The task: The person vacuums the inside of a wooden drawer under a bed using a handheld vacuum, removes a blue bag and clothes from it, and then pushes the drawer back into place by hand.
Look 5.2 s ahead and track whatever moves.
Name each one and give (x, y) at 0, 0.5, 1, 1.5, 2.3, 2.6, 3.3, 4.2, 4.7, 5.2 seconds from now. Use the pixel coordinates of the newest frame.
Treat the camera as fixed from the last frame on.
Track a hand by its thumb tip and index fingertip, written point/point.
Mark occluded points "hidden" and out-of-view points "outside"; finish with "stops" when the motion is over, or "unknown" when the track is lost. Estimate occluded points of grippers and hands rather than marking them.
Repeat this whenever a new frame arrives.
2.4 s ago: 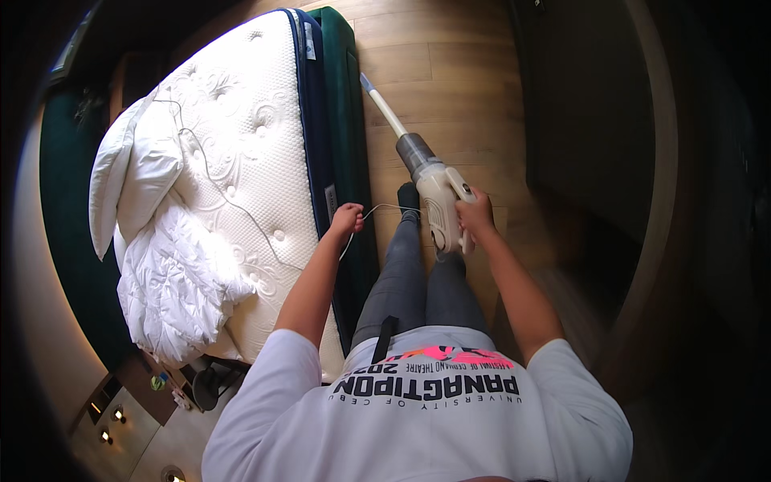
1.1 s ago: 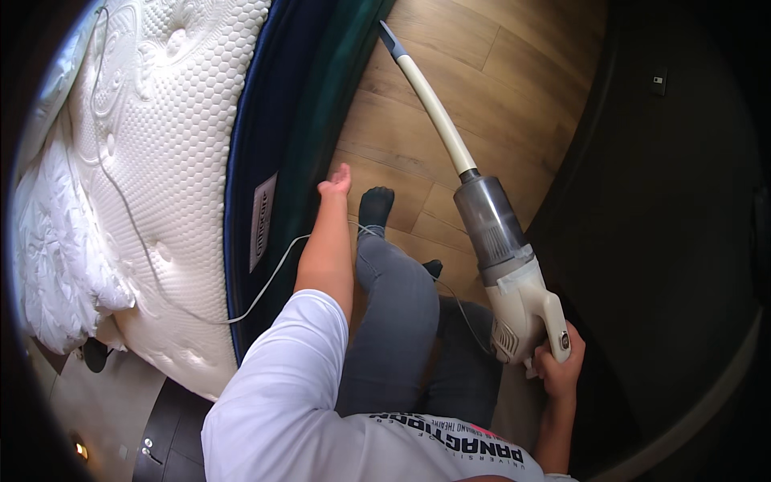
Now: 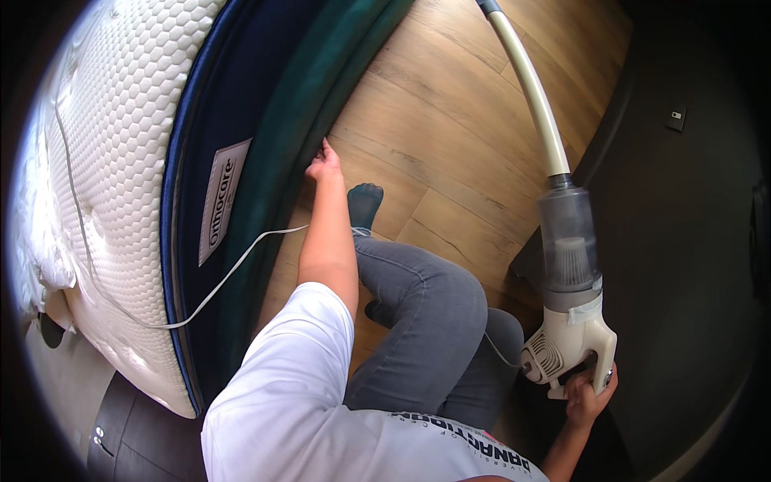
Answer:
white handheld vacuum cleaner: (572, 295) (581, 300) (546, 288) (517, 319) (534, 323) (555, 293) (554, 274) (565, 311) (504, 416) (509, 412)
wooden drawer with green front: (311, 151) (339, 154) (344, 161) (360, 193) (376, 201) (366, 243) stops
bright blue plastic bag: hidden hidden hidden (421, 59) (421, 59) (421, 59) (468, 74) hidden hidden hidden
left hand: (295, 160)/(301, 141) (350, 178)/(357, 167) (348, 223)/(333, 201) (385, 249)/(375, 222) (380, 292)/(376, 262) (333, 128)/(341, 132) (377, 116)/(368, 113) (313, 378)/(324, 360) (217, 456)/(207, 440) (156, 457)/(148, 428)
right hand: (583, 381)/(598, 352) (585, 383)/(599, 355) (565, 383)/(577, 360) (515, 403)/(527, 398) (532, 390)/(539, 386) (560, 369)/(567, 368) (569, 352)/(576, 351) (552, 382)/(565, 369) (509, 454)/(524, 437) (525, 447)/(540, 429)

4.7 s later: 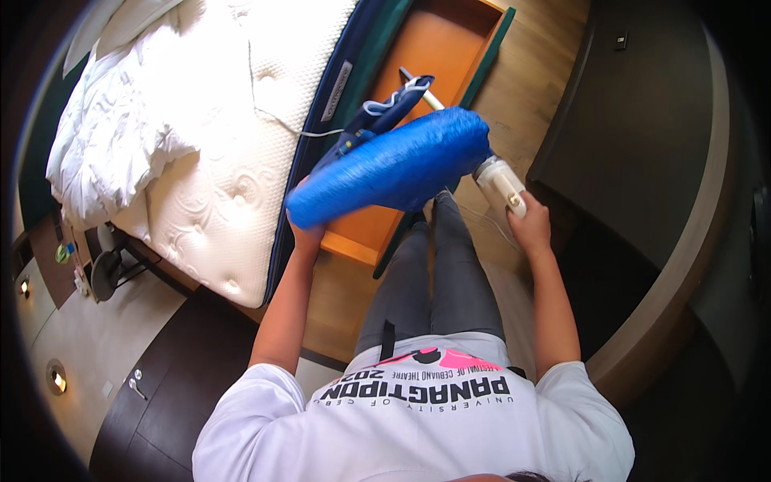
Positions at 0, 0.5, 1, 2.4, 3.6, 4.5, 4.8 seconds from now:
bright blue plastic bag: (392, 166) (217, 182) (199, 228) (200, 246) (180, 267) (207, 260) (207, 260)
navy cloth with white trim: (383, 114) (269, 132) (198, 215) (187, 240) (187, 240) (215, 223) (212, 235)
left hand: (321, 193)/(318, 179) (250, 242)/(249, 225) (238, 245)/(207, 264) (163, 300)/(161, 294) (199, 286)/(177, 284) (257, 212)/(252, 205) (231, 216)/(231, 209)
right hand: (511, 210)/(517, 199) (520, 203)/(526, 191) (524, 201)/(530, 189) (522, 201)/(525, 188) (520, 210)/(523, 201) (516, 210)/(520, 201) (514, 205)/(520, 201)

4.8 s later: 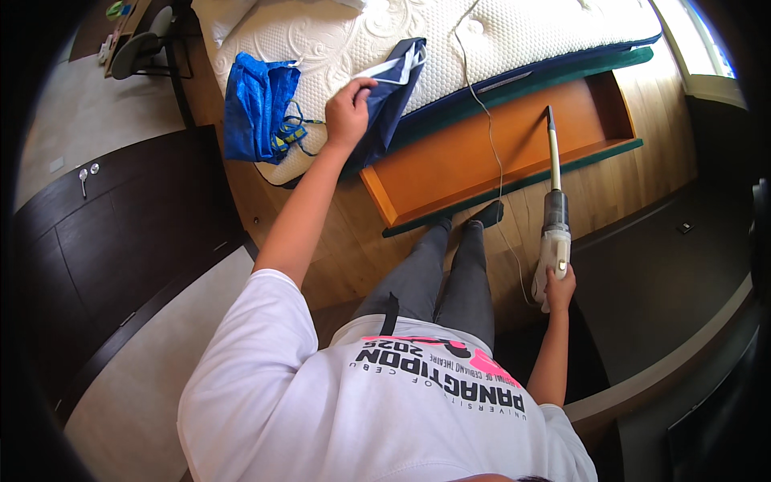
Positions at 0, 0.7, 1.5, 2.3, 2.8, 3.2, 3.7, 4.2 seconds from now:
white handheld vacuum cleaner: (555, 231) (558, 232) (557, 225) (556, 161) (542, 212) (526, 256) (588, 222) (591, 222)
navy cloth with white trim: (388, 96) (330, 69) (313, 26) (540, 230) (566, 217) (576, 211) (517, 199) (519, 205)
left hand: (363, 90)/(370, 84) (281, 58)/(277, 61) (293, 78)/(289, 82) (500, 274)/(525, 259) (504, 264)/(511, 244) (514, 205)/(527, 167) (418, 130)/(439, 113) (400, 139)/(427, 123)
right hand: (552, 265)/(557, 266) (555, 260)/(555, 268) (564, 251)/(564, 249) (541, 219)/(530, 209) (549, 204)/(535, 211) (536, 213)/(525, 224) (568, 241)/(568, 248) (573, 249)/(576, 239)

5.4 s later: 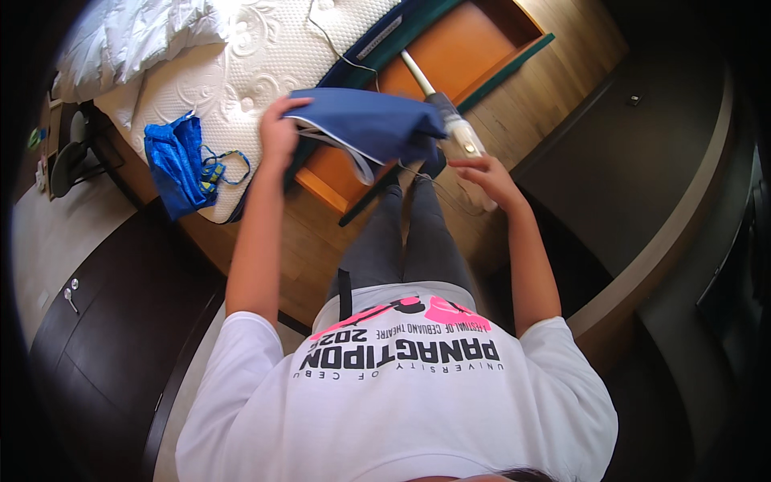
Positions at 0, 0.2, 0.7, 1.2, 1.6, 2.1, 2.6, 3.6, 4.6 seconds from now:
white handheld vacuum cleaner: (455, 127) (468, 132) (494, 140) (517, 82) (512, 63) (518, 51) (488, 86) (414, 179) (491, 177)
navy cloth with white trim: (367, 123) (241, 85) (227, 90) (234, 76) stops
left hand: (289, 121)/(305, 99) (187, 138)/(185, 117) (239, 138)/(222, 128) (288, 177)/(277, 150) (285, 191)/(272, 165) (295, 100)/(291, 63) (298, 100)/(288, 66) (296, 96)/(281, 64) (297, 94)/(273, 65)
right hand: (460, 175)/(457, 152) (482, 165)/(486, 157) (507, 155)/(494, 168) (495, 88)/(498, 95) (493, 73)/(496, 75) (511, 75)/(511, 68) (482, 120)/(479, 112) (422, 209)/(418, 205) (501, 221)/(500, 214)

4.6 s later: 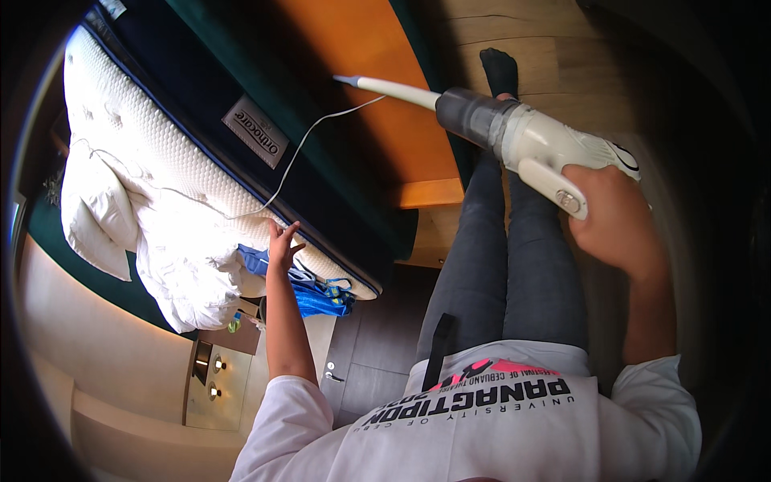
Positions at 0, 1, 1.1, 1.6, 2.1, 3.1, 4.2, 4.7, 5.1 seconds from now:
white handheld vacuum cleaner: (512, 130) (604, 177) (606, 181) (518, 66) (405, 8) (438, 123) (488, 118) (485, 82) (557, 120)
small dark piece of debris: hidden (183, 52) (179, 53) (159, 126) hidden hidden hidden hidden (216, 44)
left hand: (298, 226)/(270, 220) (170, 55)/(188, 62) (170, 60)/(181, 57) (162, 114)/(159, 108) (182, 105)/(176, 103) (172, 113)/(164, 117) (176, 110)/(169, 111) (170, 110)/(159, 104) (199, 45)/(215, 33)
right hand: (580, 210)/(574, 193) (672, 276)/(679, 225) (671, 277)/(678, 230) (595, 170)/(593, 123) (436, 35)/(429, 19) (473, 166)/(467, 164) (554, 136)/(539, 130) (585, 163)/(572, 130) (632, 220)/(637, 200)

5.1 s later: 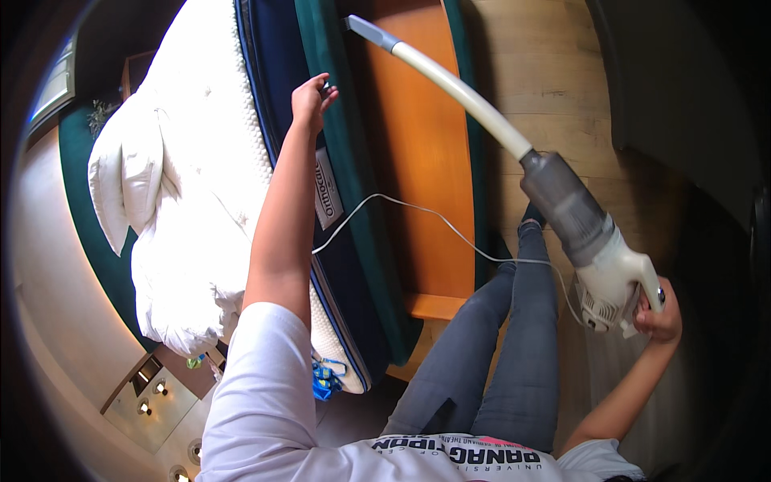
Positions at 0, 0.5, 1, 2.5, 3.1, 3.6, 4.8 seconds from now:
white handheld vacuum cleaner: (590, 241) (582, 295) (524, 176) (412, 91) (463, 130) (487, 209) (483, 337)
small dark piece of debris: (326, 87) (302, 46) (213, 160) (232, 144) hidden hidden hidden
left hand: (314, 78)/(329, 77) (294, 30)/(301, 40) (216, 143)/(214, 148) (234, 134)/(230, 137) (346, 237)/(342, 233) (373, 421)/(374, 424) (357, 418)/(356, 418)
right hand: (642, 317)/(645, 303) (630, 356)/(629, 332) (547, 247)/(546, 226) (428, 131)/(429, 120) (449, 177)/(464, 161) (485, 266)/(496, 240) (501, 366)/(510, 345)

